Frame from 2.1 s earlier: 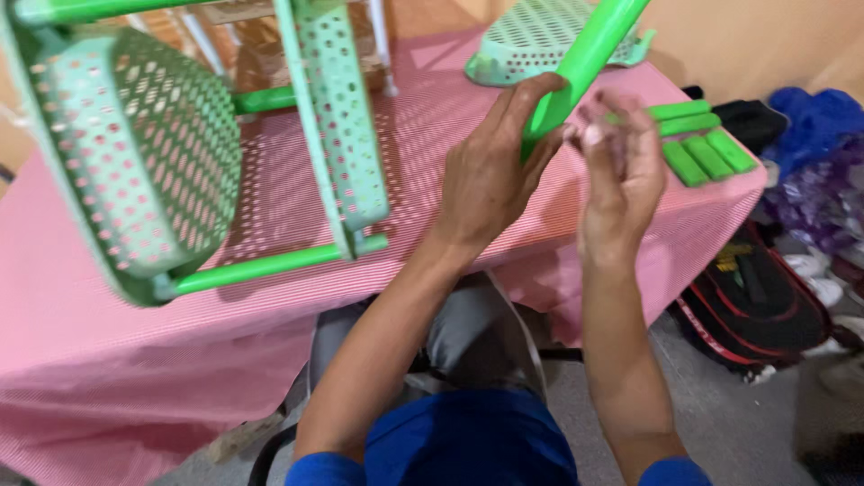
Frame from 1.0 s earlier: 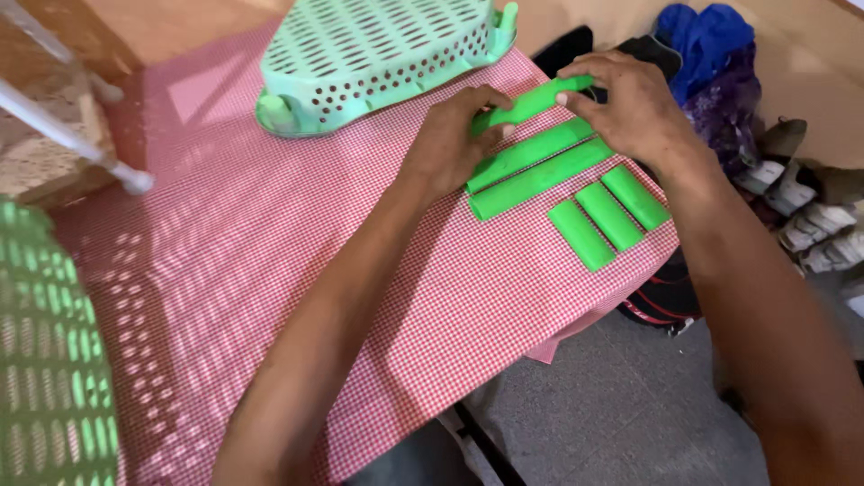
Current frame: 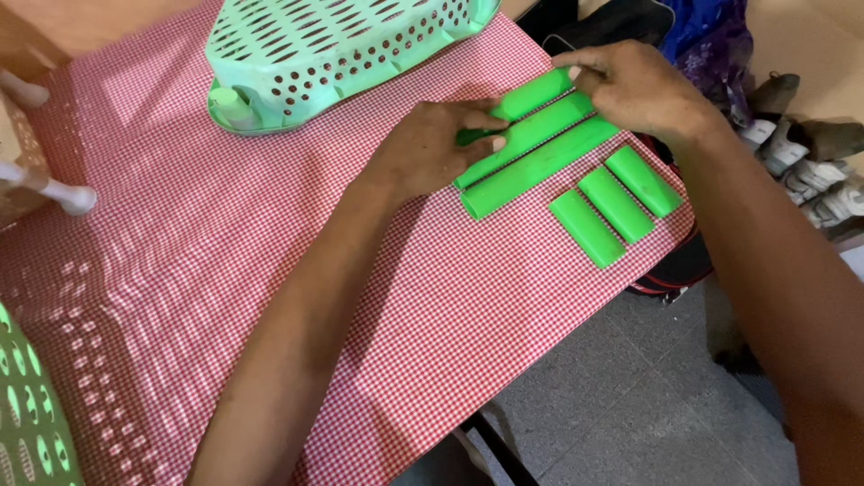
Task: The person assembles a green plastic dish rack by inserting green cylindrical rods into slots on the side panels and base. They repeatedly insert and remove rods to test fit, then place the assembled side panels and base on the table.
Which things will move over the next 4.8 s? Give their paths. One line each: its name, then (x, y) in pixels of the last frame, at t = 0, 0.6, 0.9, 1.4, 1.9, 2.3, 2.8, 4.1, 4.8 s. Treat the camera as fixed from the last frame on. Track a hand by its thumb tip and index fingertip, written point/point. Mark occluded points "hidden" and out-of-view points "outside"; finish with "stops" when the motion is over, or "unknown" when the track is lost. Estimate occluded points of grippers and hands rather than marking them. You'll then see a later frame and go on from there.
long green plastic rod: (524, 100) (514, 111) (488, 100) stops
mint green perforated triangular basket: (27, 405) (27, 405) (27, 405) (27, 405) (27, 405) (27, 405) (30, 304) outside (12, 308)
left hand: (505, 144)/(505, 131) (496, 137)/(500, 115) (511, 94)/(510, 1) unknown
right hand: (575, 75)/(556, 60) (552, 86)/(546, 39) (557, 65)/outside unknown

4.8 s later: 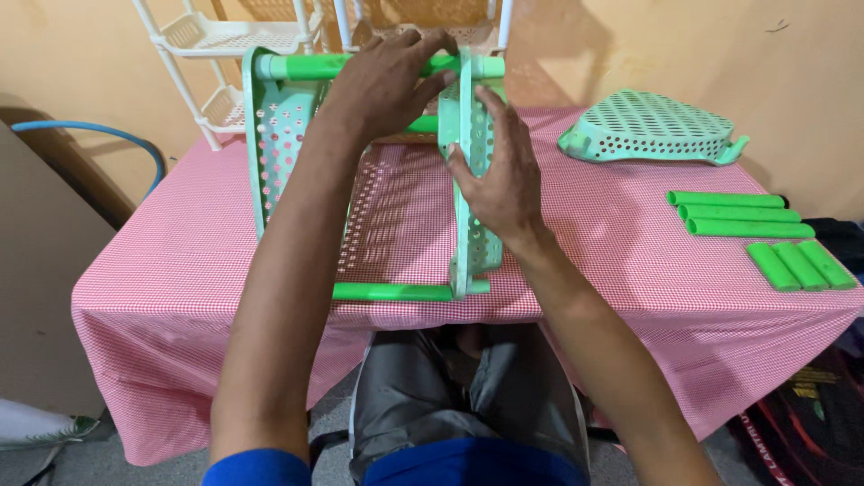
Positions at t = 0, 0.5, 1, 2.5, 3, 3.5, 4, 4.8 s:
mint green perforated triangular basket: (473, 169) (473, 175) (477, 178) (474, 180) (482, 178) (510, 99) (520, 90) (516, 135)
mint green basket with three attached green rods: (288, 155) (280, 161) (282, 164) (302, 184) (306, 188) (300, 119) (309, 85) (301, 127)
left hand: (453, 77)/(448, 46) (454, 94)/(444, 55) (456, 96)/(452, 52) (327, 91)/(305, 50) (347, 99)/(324, 59) (347, 124)/(316, 65) (375, 196)/(352, 160) (309, 225)/(306, 215)
right hand: (452, 152)/(483, 89) (447, 168)/(493, 103) (446, 152)/(492, 69) (456, 146)/(456, 67) (474, 138)/(529, 69) (485, 151)/(570, 97) (484, 202)/(582, 152) (481, 265)/(531, 264)

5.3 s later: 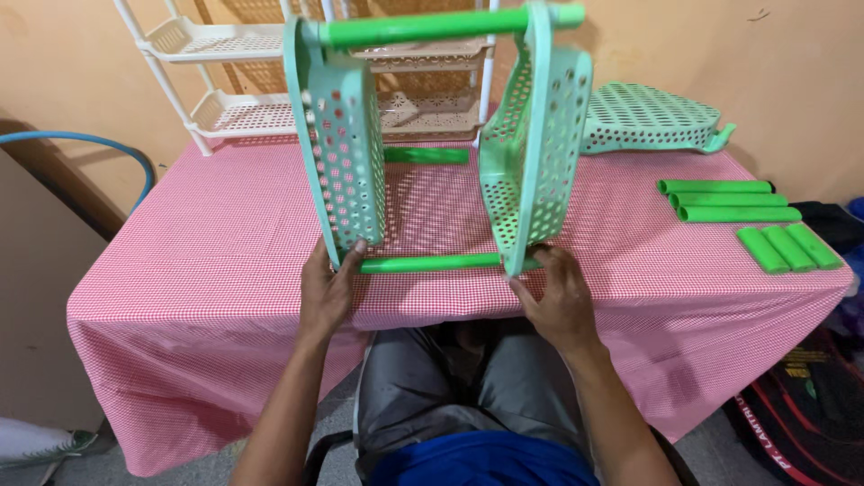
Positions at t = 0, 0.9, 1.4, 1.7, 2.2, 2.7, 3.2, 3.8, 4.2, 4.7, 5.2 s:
mint green perforated triangular basket: (535, 149) (547, 180) (528, 173) (526, 173) (539, 172) (546, 168) (532, 161) (528, 173) (557, 188) (578, 204) (546, 202)
mint green basket with three attached green rods: (337, 149) (353, 160) (345, 159) (347, 160) (331, 160) (351, 185) (338, 183) (336, 181) (338, 158) (309, 149) (283, 153)
left hand: (364, 246)/(364, 241) (544, 110)/(537, 54) (535, 96)/(542, 54) (532, 102)/(544, 58) (519, 108)/(535, 63) (442, 137)/(417, 76) (359, 119)/(352, 65) (352, 100)/(326, 54) (363, 147)/(261, 53) (346, 165)/(279, 142) (305, 167)/(204, 139)
right hand: (512, 285)/(536, 255) (526, 163)/(595, 79) (547, 137)/(572, 66) (546, 140)/(574, 71) (558, 140)/(589, 72) (520, 146)/(528, 110) (511, 154)/(514, 112) (497, 160)/(534, 118) (536, 188)/(592, 124) (587, 224)/(653, 169) (582, 237)/(648, 223)

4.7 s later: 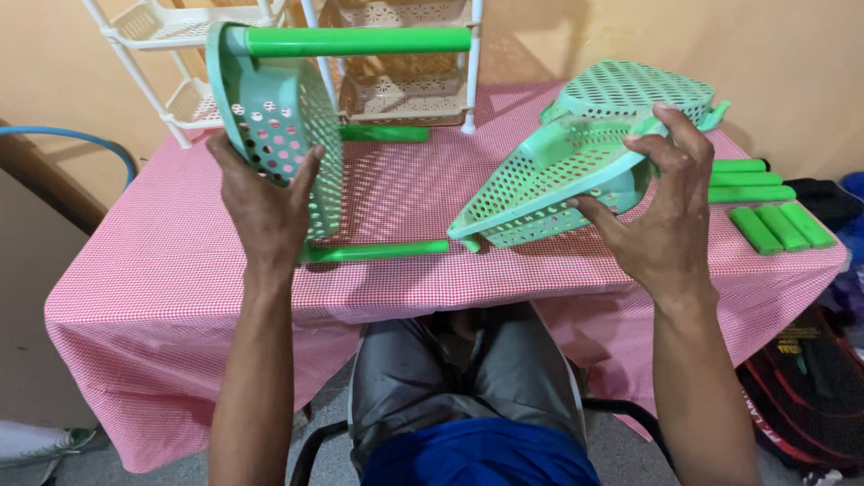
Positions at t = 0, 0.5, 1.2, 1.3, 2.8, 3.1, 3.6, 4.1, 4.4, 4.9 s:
mint green perforated triangular basket: (560, 182) (529, 182) (514, 177) (514, 181) (521, 170) (525, 170) (539, 168) (565, 176) (562, 171) (560, 166)
mint green basket with three attached green rods: (281, 135) (254, 140) stops
left hand: (322, 151)/(248, 129) (278, 154)/(166, 129) (442, 226)/(441, 200) (444, 227)/(442, 200) (513, 213)/(520, 143) (534, 212)/(551, 152) (492, 201)/(481, 124) (516, 213)/(542, 171) (488, 217)/(456, 133) (496, 214)/(493, 150)
right hand: (570, 202)/(635, 143) (567, 216)/(633, 199) (574, 251)/(602, 205) (568, 260)/(601, 205) (553, 231)/(626, 162) (557, 227)/(585, 156) (577, 221)/(630, 156) (553, 234)/(579, 172) (582, 231)/(627, 173) (581, 236)/(636, 168)

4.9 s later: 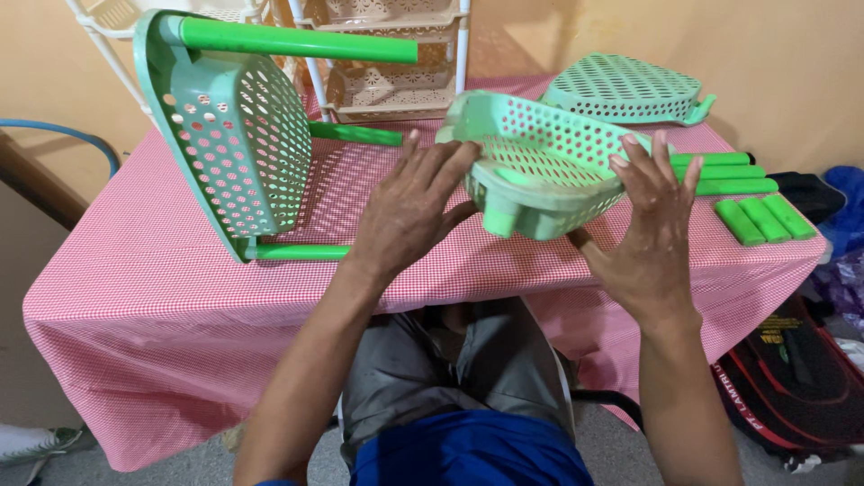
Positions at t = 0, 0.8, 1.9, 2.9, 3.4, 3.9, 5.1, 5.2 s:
mint green perforated triangular basket: (543, 162) (514, 160) (534, 152) (538, 129) (541, 92) (544, 108) (514, 99) (506, 99)
left hand: (481, 211)/(476, 146) (514, 215)/(524, 153) (467, 197)/(479, 168) (458, 197)/(432, 146) (449, 152)/(403, 105) (444, 185)/(352, 130) (401, 150)/(331, 116) (389, 149)/(331, 121)
right hand: (565, 232)/(617, 163) (556, 232)/(614, 177) (565, 203)/(575, 173) (633, 186)/(779, 109) (584, 188)/(738, 145) (594, 183)/(724, 144) (528, 251)/(655, 172) (540, 246)/(652, 176)

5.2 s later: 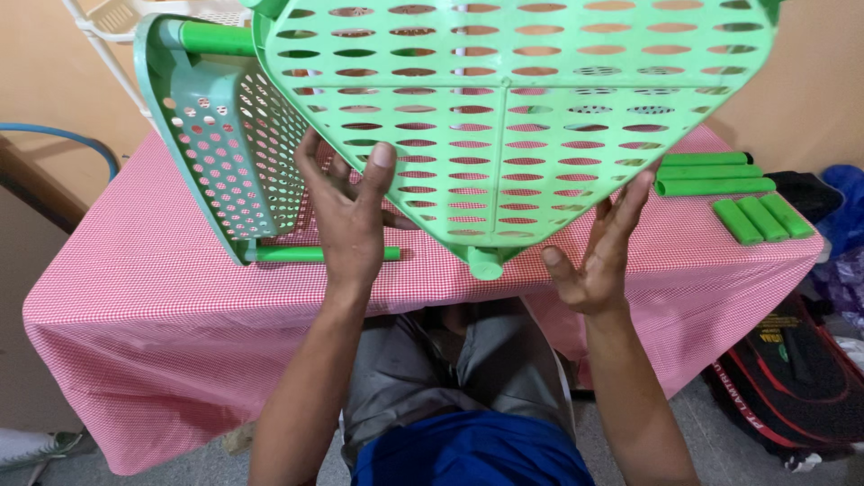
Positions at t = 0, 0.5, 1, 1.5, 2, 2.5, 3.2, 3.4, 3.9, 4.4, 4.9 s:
mint green perforated triangular basket: (502, 101) (521, 109) (616, 168) (537, 204) (495, 170) (459, 161) (485, 170) (499, 160) (498, 157) (497, 155) (517, 168)
left hand: (384, 152)/(325, 123) (387, 150)/(321, 117) (441, 215)/(361, 135) (434, 197)/(427, 137) (383, 174)/(375, 135) (386, 171)/(380, 134) (397, 187)/(412, 142) (400, 186)/(398, 131) (405, 197)/(409, 143) (424, 191)/(416, 148) (474, 201)/(421, 167)
right hand: (536, 249)/(649, 180) (534, 271)/(539, 259) (664, 270)/(758, 248) (621, 238)/(647, 200) (502, 239)/(557, 178) (473, 245)/(485, 195) (542, 182)/(559, 151) (554, 181)/(578, 153) (554, 179)/(579, 151) (566, 203)/(557, 148) (511, 199)/(536, 162)

